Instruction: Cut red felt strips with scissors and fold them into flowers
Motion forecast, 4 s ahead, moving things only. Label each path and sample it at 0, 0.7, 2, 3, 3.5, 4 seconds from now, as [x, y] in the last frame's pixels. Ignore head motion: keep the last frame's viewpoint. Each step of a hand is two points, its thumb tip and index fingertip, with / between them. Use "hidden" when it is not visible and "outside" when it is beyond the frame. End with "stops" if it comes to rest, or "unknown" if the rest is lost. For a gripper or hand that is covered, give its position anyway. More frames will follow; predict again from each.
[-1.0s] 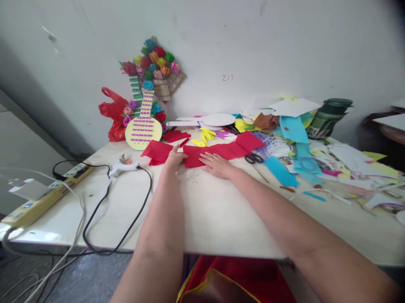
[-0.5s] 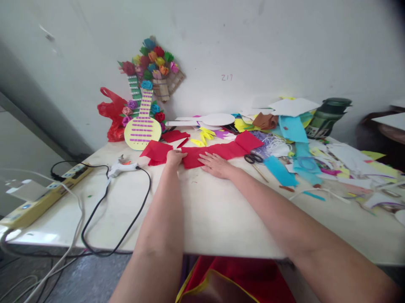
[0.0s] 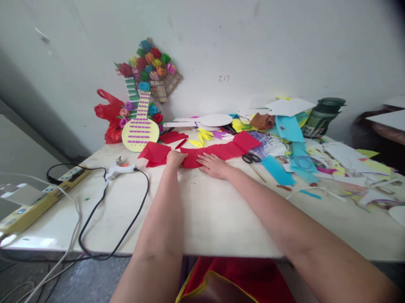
long red felt strip: [217, 151] [218, 153] [222, 151] [227, 150] stops
left hand: [187, 155]/[183, 157] [186, 157]/[183, 156] [196, 151]/[184, 154] [199, 155]/[193, 153] [202, 154]/[198, 152] unknown
right hand: [199, 168]/[196, 160] [189, 159]/[188, 152] [202, 160]/[203, 153] stops

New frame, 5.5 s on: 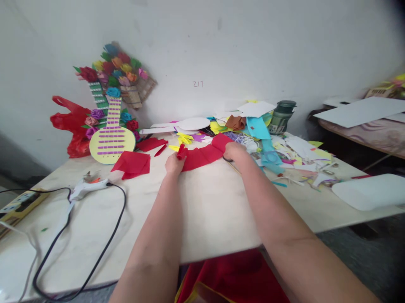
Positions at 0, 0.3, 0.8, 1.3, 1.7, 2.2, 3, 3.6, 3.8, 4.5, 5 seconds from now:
long red felt strip: [202, 156] [203, 154] [201, 154] [197, 155] [197, 153] [194, 155] [191, 157] [188, 152] [188, 153] [187, 151] [186, 150]
black-handled scissors: hidden hidden [224, 153] [221, 148] [223, 147] [217, 151] [205, 156] [203, 148] [203, 150] [202, 160] [199, 163]
left hand: [186, 157]/[181, 155] [185, 156]/[181, 155] [183, 155]/[179, 155] [180, 155]/[176, 154] [178, 154]/[175, 154] [177, 155]/[174, 154] [180, 155]/[176, 153] [174, 153]/[169, 150] stops

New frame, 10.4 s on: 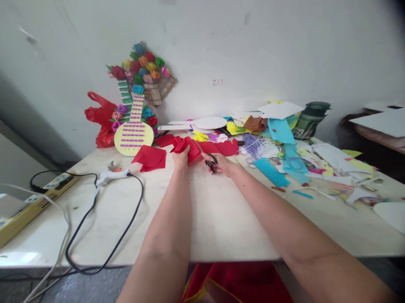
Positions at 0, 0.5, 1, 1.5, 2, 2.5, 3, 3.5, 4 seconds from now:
right hand: [203, 153]/[205, 162] [201, 154]/[205, 162] [201, 155]/[206, 161] [201, 155]/[205, 161] [201, 155]/[205, 161] [201, 155]/[206, 161] [199, 158]/[205, 161] [199, 158]/[206, 146] [200, 158]/[202, 154]

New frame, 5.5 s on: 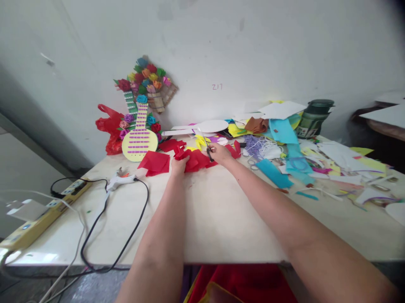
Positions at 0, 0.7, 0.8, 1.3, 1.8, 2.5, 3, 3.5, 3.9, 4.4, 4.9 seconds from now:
long red felt strip: [201, 159] [195, 164] [195, 164] [195, 164] [197, 162] [201, 158] [201, 157] [201, 158] [200, 157] [200, 157] [202, 155]
black-handled scissors: [208, 149] [197, 153] [195, 152] [194, 161] [202, 162] [205, 166] [202, 167] [204, 166] [202, 166] [203, 166] [197, 165]
left hand: [190, 156]/[185, 154] [186, 163]/[178, 163] [185, 163]/[178, 163] [185, 164]/[179, 164] [185, 164]/[180, 163] [184, 162]/[180, 162] [184, 162]/[180, 162] [184, 162]/[179, 162] [184, 161]/[180, 161] [183, 159]/[180, 158] [184, 157]/[180, 157]
right hand: [204, 153]/[207, 151] [197, 157]/[201, 152] [195, 156]/[198, 152] [192, 163]/[198, 157] [191, 159]/[198, 163] [198, 162]/[205, 173] [197, 160]/[201, 174] [201, 160]/[205, 173] [200, 160]/[202, 174] [201, 159]/[202, 173] [195, 158]/[195, 171]

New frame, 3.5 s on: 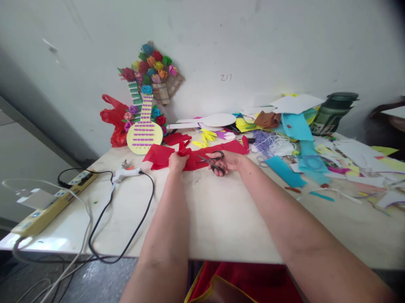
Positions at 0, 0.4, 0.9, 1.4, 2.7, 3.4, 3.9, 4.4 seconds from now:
black-handled scissors: [210, 162] [209, 161] [209, 161] [203, 160] [203, 157] stops
left hand: [189, 156]/[184, 156] [189, 156]/[185, 155] [189, 154]/[185, 152] [189, 151]/[185, 151] [191, 148]/[186, 148] stops
right hand: [207, 155]/[211, 169] [207, 155]/[209, 169] [208, 154]/[208, 169] [201, 153]/[201, 166] [199, 151]/[204, 161] [197, 153]/[203, 160] [201, 148]/[204, 159] [201, 148]/[204, 158]

